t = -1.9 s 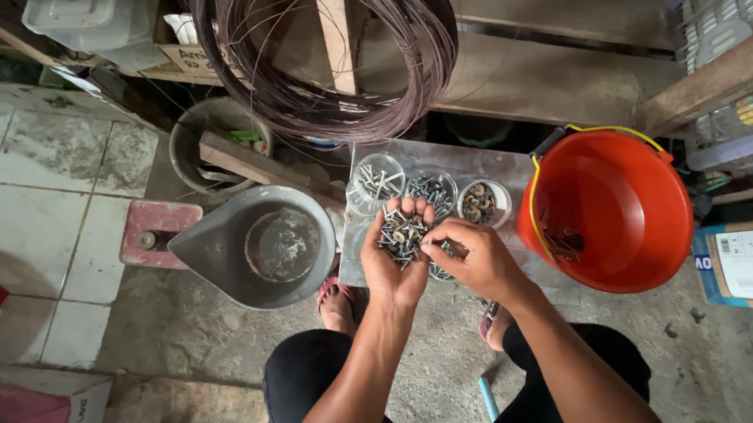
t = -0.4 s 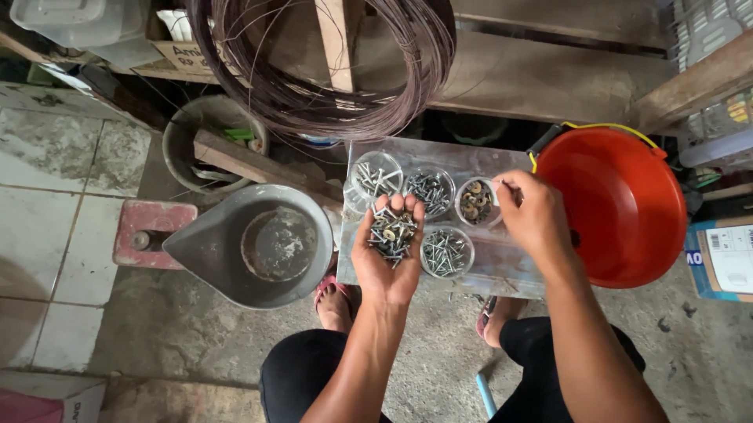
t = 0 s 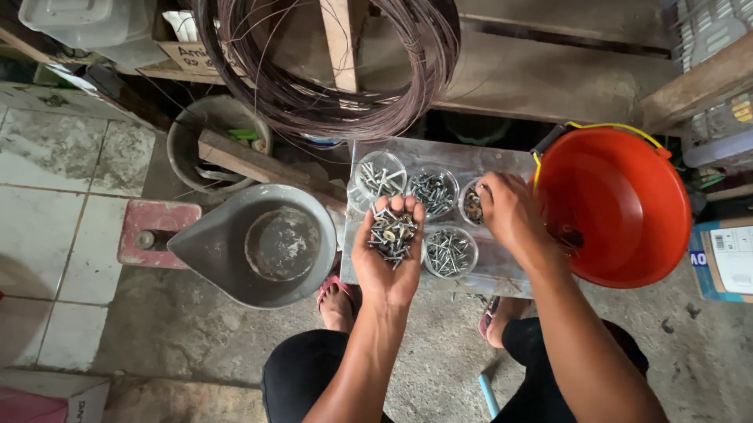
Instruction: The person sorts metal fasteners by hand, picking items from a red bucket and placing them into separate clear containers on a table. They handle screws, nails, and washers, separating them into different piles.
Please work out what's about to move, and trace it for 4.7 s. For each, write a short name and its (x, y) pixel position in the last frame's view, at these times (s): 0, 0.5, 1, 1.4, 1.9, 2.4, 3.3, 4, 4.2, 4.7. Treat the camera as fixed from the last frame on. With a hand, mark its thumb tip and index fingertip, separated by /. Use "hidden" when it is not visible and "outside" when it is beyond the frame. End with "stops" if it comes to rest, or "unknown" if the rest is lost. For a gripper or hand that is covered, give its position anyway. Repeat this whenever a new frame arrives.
left hand: (370, 208)/(385, 195) (372, 209)/(387, 196) (381, 208)/(397, 194) (385, 208)/(400, 195) (389, 211)/(404, 199) (388, 209)/(403, 196) (375, 206)/(391, 191) (384, 210)/(400, 195) stops
right hand: (480, 191)/(480, 188) (458, 187)/(454, 168) (413, 256)/(408, 239) (415, 260)/(412, 250) (417, 257)/(414, 247) (419, 253)/(416, 249) (422, 224)/(422, 221) (410, 255)/(405, 242) (408, 256)/(406, 245) (414, 253)/(414, 251)

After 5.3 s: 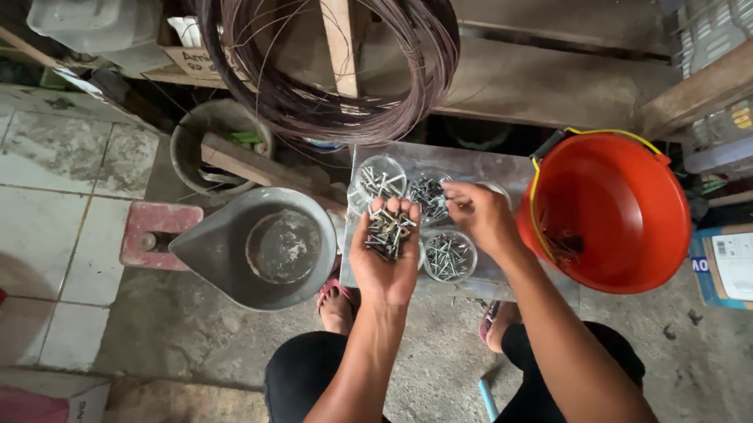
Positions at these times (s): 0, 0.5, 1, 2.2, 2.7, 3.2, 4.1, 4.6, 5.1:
handful of mixed screws and nails: (388, 231) (400, 234) (406, 238) (399, 234) (387, 232) stops
short silver screw: hidden hidden hidden (458, 203) (457, 195) (445, 193) (451, 189) hidden hidden
left hand: (366, 210)/(380, 196) (378, 211)/(393, 197) (391, 216)/(405, 203) (379, 211)/(393, 197) (366, 210)/(379, 199) stops
right hand: (447, 204)/(442, 187) (431, 236)/(425, 218) (430, 235)/(420, 226) (463, 209)/(448, 193) (460, 187)/(451, 179) (451, 178)/(443, 176) (462, 172)/(455, 172) (446, 183)/(448, 176) (440, 209)/(440, 205)

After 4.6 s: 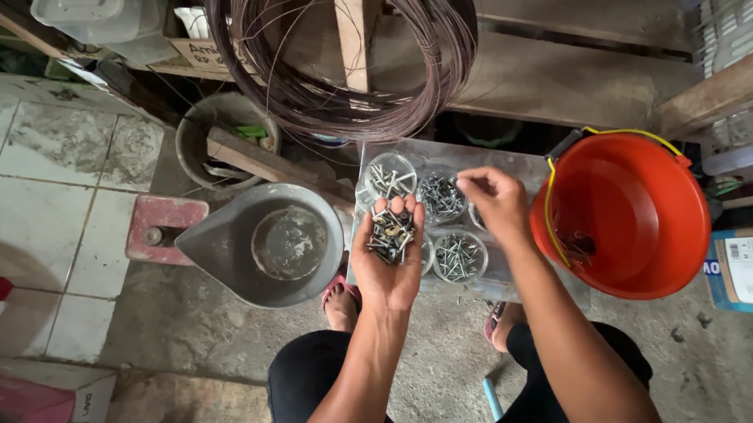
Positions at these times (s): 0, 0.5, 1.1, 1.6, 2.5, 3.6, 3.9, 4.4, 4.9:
handful of mixed screws and nails: (392, 235) (392, 235) (390, 237) (389, 238) (389, 239) (393, 239) (394, 239) (404, 241) (425, 245)
left hand: (370, 212)/(382, 200) (370, 213)/(384, 200) (367, 213)/(381, 201) (365, 213)/(381, 201) (367, 214)/(382, 202) (370, 213)/(385, 201) (371, 215)/(386, 201) (383, 218)/(399, 204) (408, 219)/(423, 207)
right hand: (457, 183)/(460, 176) (450, 210)/(450, 205) (446, 209)/(450, 205) (442, 214)/(446, 212) (430, 228)/(444, 229) (434, 228)/(427, 208) (436, 224)/(430, 201) (512, 201)/(506, 188) (470, 242)/(465, 231)

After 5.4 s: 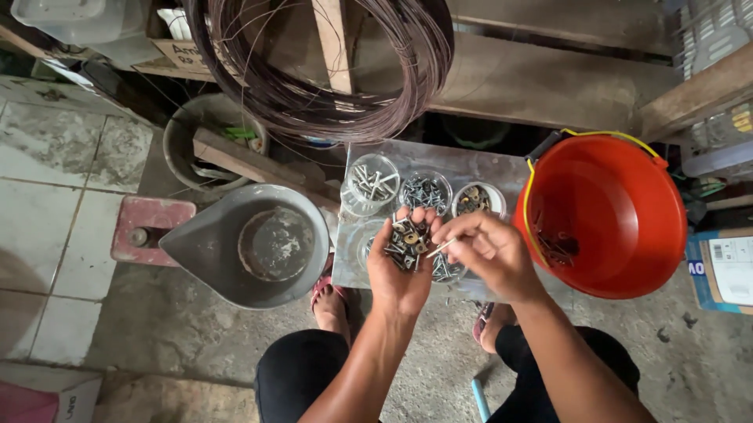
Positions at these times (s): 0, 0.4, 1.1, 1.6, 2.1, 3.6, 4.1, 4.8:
handful of mixed screws and nails: (407, 243) (402, 239) (409, 244) (408, 245) (404, 240) (392, 237) (409, 240) (415, 244)
long silver nail: hidden hidden (418, 238) (440, 241) hidden hidden hidden hidden
left hand: (389, 219)/(406, 207) (384, 217)/(399, 204) (394, 220)/(409, 208) (393, 220)/(408, 207) (387, 216)/(403, 205) (373, 213)/(388, 200) (394, 216)/(411, 205) (404, 219)/(420, 208)
right hand: (452, 247)/(447, 238) (434, 263)/(422, 250) (420, 270)/(411, 270) (444, 238)/(437, 228) (427, 258)/(434, 245) (456, 223)/(446, 215) (421, 258)/(421, 240) (430, 245)/(430, 234)

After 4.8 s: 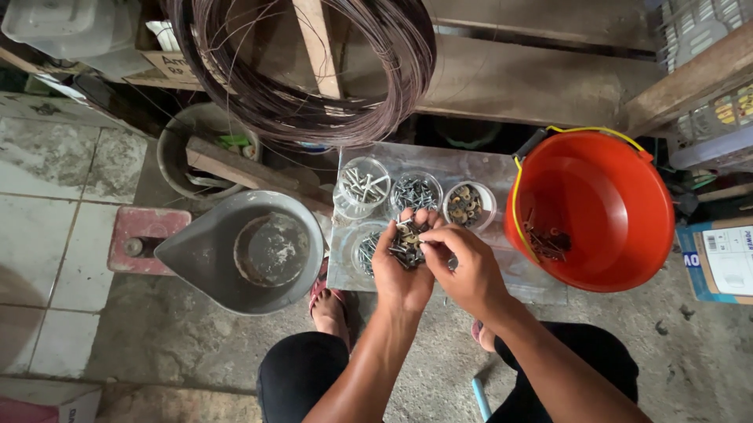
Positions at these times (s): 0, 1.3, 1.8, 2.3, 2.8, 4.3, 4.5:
handful of mixed screws and nails: (407, 244) (389, 236) (392, 240) (398, 237) (393, 236) (424, 221) (422, 215)
long silver nail: hidden hidden hidden (406, 248) (448, 209) hidden hidden
left hand: (396, 220)/(411, 208) (369, 213)/(386, 201) (386, 224)/(403, 210) (383, 216)/(401, 203) (373, 213)/(390, 197) (400, 203)/(427, 189) (398, 195)/(416, 179)
right hand: (421, 244)/(421, 234) (429, 203)/(430, 184) (385, 248)/(380, 239) (410, 240)/(410, 233) (462, 202)/(464, 194) (483, 199)/(447, 188) (488, 200)/(452, 185)

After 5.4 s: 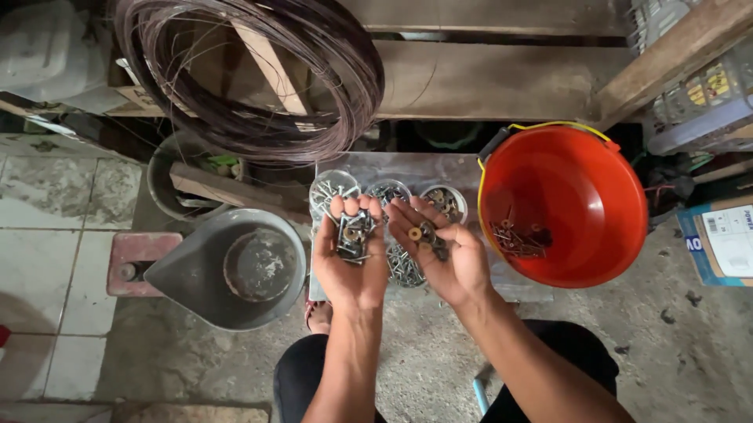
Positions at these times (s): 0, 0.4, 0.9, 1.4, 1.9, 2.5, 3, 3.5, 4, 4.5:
handful of brownish washers: (428, 237) (438, 229) (449, 223) (454, 224) (453, 221) (457, 204) (455, 204) (453, 209) (456, 227) (453, 211)
right hand: (437, 236)/(413, 198) (440, 222)/(428, 190) (454, 214)/(445, 197) (456, 224)/(452, 197) (456, 223)/(455, 196) (456, 209)/(447, 189) (459, 209)/(445, 186) (455, 217)/(447, 187) (454, 229)/(448, 200) (460, 220)/(453, 205)

